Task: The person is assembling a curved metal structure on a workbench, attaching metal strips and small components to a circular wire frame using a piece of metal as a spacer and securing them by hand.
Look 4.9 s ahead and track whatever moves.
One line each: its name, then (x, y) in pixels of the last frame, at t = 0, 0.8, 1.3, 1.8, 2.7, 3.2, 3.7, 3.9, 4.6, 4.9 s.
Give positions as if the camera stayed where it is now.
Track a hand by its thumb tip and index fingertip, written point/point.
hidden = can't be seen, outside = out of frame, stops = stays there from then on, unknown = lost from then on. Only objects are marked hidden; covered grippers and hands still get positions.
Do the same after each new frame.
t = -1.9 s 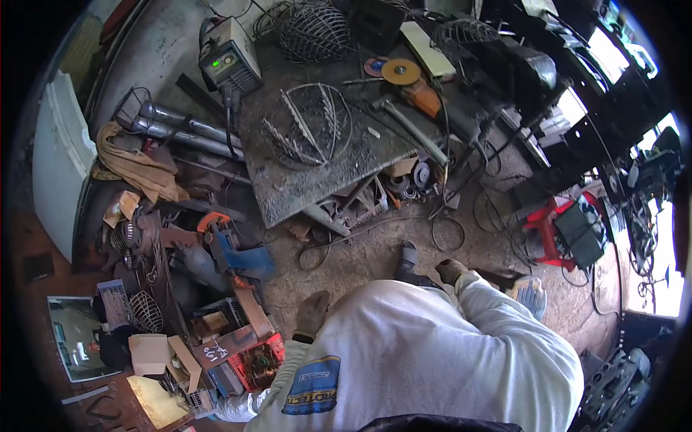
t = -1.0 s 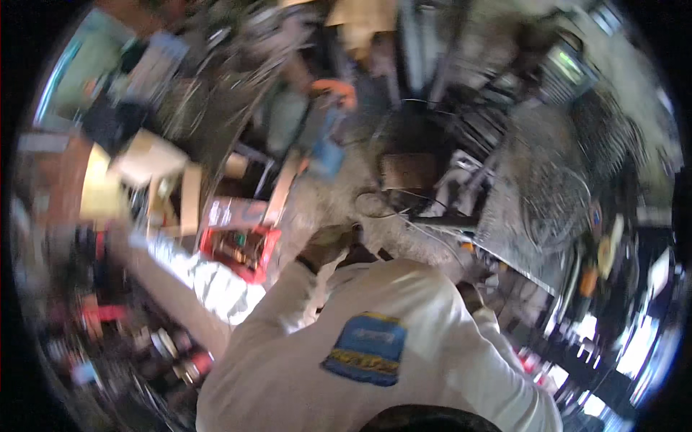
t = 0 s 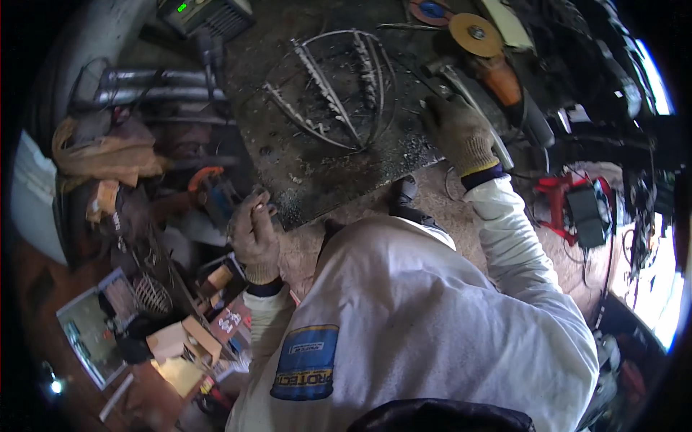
white chalk piece: (423, 104) (435, 108) (416, 108) (431, 102) (413, 86) (399, 79) (336, 51) (319, 50) (344, 36) (354, 31)
short thin metal rod: hidden hidden hidden (253, 124) (291, 86) (299, 86) (297, 85) (300, 84) (300, 85) (301, 94)
left hand: (254, 205)/(257, 195) (248, 114)/(237, 108) (242, 101)/(235, 101) (249, 102)/(239, 105) (283, 62)/(286, 60) (292, 59)/(290, 57) (290, 59)/(288, 55) (291, 60)/(289, 56) (290, 62)/(286, 55) (294, 66)/(294, 69)
right hand: (429, 112)/(430, 102) (436, 116)/(433, 104) (420, 118)/(413, 109) (432, 114)/(425, 103) (423, 94)/(417, 85) (411, 87)/(403, 77) (355, 51)/(346, 44) (333, 49)/(325, 41) (349, 37)/(336, 25) (372, 34)/(365, 26)

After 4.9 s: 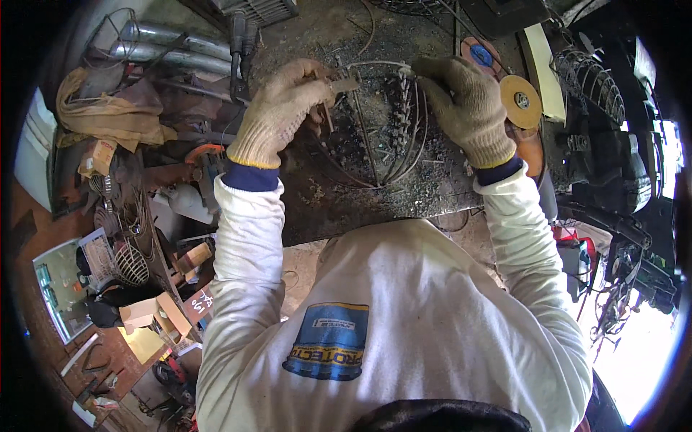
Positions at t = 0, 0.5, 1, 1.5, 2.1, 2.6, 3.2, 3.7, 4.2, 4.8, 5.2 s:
white chalk piece: (405, 71) (399, 91) (383, 90) (352, 93) (414, 75) (397, 102) (362, 110) (362, 109) (380, 106) (402, 104) (382, 118)
small flat metal strip: (344, 85) (342, 85) (342, 87) (343, 86) (309, 87) (342, 103) (343, 101) (343, 101) (343, 100) (347, 117) (345, 113)
short thin metal rod: (328, 116) (325, 113) (325, 112) (325, 113) (290, 121) (323, 123) (321, 120) (321, 120) (321, 121) (324, 136) (323, 134)
left hand: (329, 87)/(328, 86) (329, 86)/(325, 76) (328, 85)/(326, 78) (332, 81)/(325, 77) (294, 85)/(298, 76) (332, 102)/(321, 88) (332, 96)/(320, 87) (331, 98)/(318, 88) (330, 98)/(320, 87) (335, 116)/(324, 103) (336, 110)/(326, 100)
right hand: (421, 77)/(417, 66) (414, 99)/(411, 86) (400, 97)/(395, 84) (373, 100)/(363, 85) (429, 83)/(427, 72) (413, 112)/(410, 99) (383, 121)/(375, 105) (384, 117)/(376, 105) (382, 118)/(364, 104) (420, 109)/(413, 94) (402, 127)/(391, 112)

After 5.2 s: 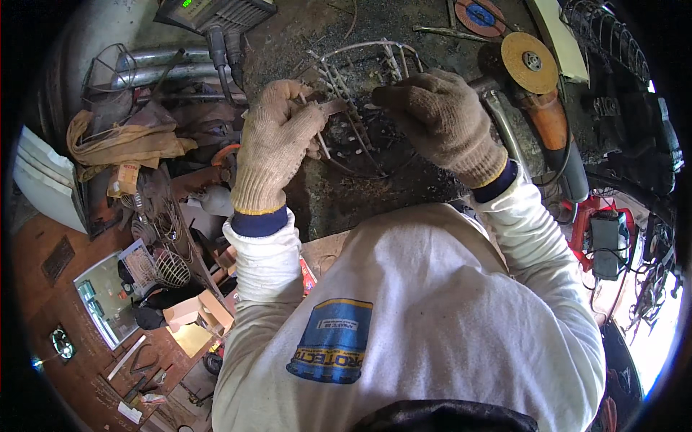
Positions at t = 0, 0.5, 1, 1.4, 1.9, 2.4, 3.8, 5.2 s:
white chalk piece: (371, 106) (386, 97) (402, 88) (384, 114) (368, 123) hidden (377, 138) (414, 119)
small flat metal strip: (333, 107) (332, 106) (334, 124) (340, 120) (342, 119) (342, 118) (345, 133) (342, 144)
short thin metal rod: (317, 131) (317, 127) (314, 150) (322, 144) (326, 141) (326, 140) (330, 155) (325, 169)
left hand: (321, 107)/(312, 97) (319, 106)/(309, 98) (315, 125)/(309, 112) (327, 122)/(314, 111) (331, 117)/(316, 110) (327, 117)/(313, 108) (335, 134)/(320, 124) (326, 146)/(315, 135)
right hand: (396, 111)/(379, 98) (372, 126)/(350, 104) (425, 93)/(417, 81) (410, 120)/(397, 106) (397, 136)/(381, 122) (382, 139)/(359, 117) (407, 146)/(390, 132) (434, 130)/(424, 110)

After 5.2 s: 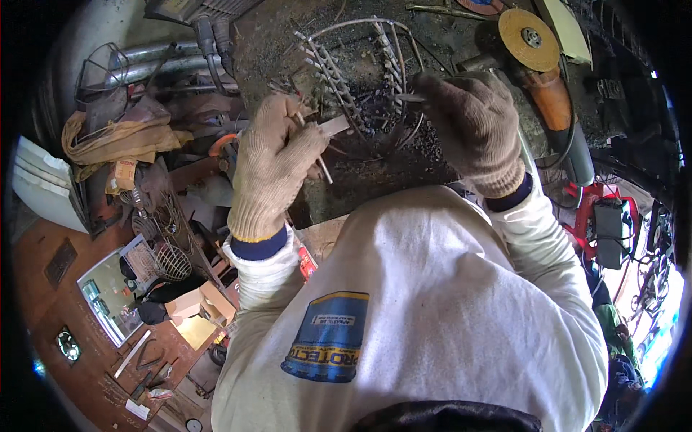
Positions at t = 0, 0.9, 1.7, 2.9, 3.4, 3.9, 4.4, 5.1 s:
white chalk piece: (409, 97) (370, 136) (383, 120) hidden (409, 133) (393, 147) (386, 151) (409, 143)
small flat metal strip: (334, 125) (346, 127) (346, 130) (352, 139) (353, 155) (358, 148) stops
short thin metal rod: (317, 152) (331, 152) (331, 154) (339, 162) (339, 178) (344, 169) stops
left hand: (317, 128)/(306, 117) (331, 129)/(318, 120) (333, 134)/(319, 123) (334, 145)/(320, 130) (336, 161)/(325, 144) (340, 155)/(330, 138) stops
right hand: (431, 108)/(418, 87) (403, 146)/(378, 127) (414, 129)/(396, 110) (394, 153)/(371, 138) (435, 145)/(419, 128) (415, 154)/(400, 135) (410, 161)/(395, 142) (400, 162)/(379, 147)

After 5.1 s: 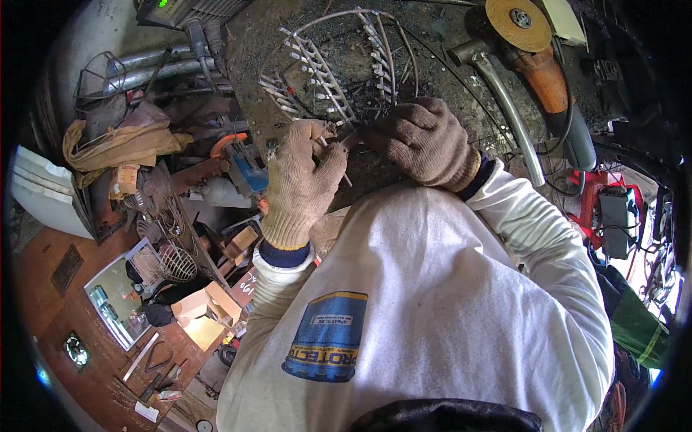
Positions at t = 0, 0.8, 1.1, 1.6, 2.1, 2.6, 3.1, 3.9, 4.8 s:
white chalk piece: (402, 132) (427, 123) (428, 125) (441, 121) (456, 105) (454, 98) (372, 190) (340, 179) (355, 191)
small flat metal strip: (350, 140) (339, 178) (335, 171) (262, 102) (283, 78) hidden hidden hidden (301, 89)
short thin metal rod: (338, 163) (322, 174) (314, 168) (272, 128) hidden hidden hidden hidden hidden
left hand: (334, 149)/(322, 135) (324, 182)/(320, 163) (319, 180)/(312, 162) (249, 117)/(247, 102) (274, 90)/(280, 86) (269, 79)/(276, 73) (285, 85)/(296, 81) (293, 79)/(302, 81) (290, 101)/(297, 93)
right hand: (393, 153)/(370, 138) (446, 129)/(437, 117) (444, 134)/(432, 119) (448, 125)/(436, 111) (462, 115)/(464, 102) (464, 108)/(466, 93) (372, 201)/(373, 188) (341, 189)/(346, 180) (357, 201)/(360, 192)

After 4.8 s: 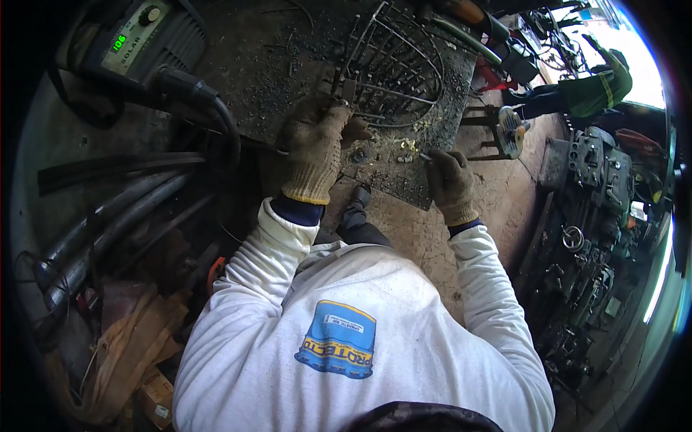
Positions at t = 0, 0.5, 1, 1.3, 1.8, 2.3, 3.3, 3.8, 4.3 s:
white chalk piece: (425, 157) (402, 126) (364, 84) (361, 82) (361, 83) (360, 81) hidden hidden hidden
small flat metal strip: (348, 92) (345, 86) (350, 88) (353, 87) (350, 87) (351, 85) (341, 92) (355, 100) (364, 94)
right hand: (431, 163)/(432, 151) (414, 148)/(415, 138) (369, 98)/(374, 89) (361, 97)/(369, 89) (360, 97)/(370, 91) (353, 100)/(361, 95) (362, 99)/(369, 92) (403, 152)/(408, 144) (399, 161)/(407, 155)

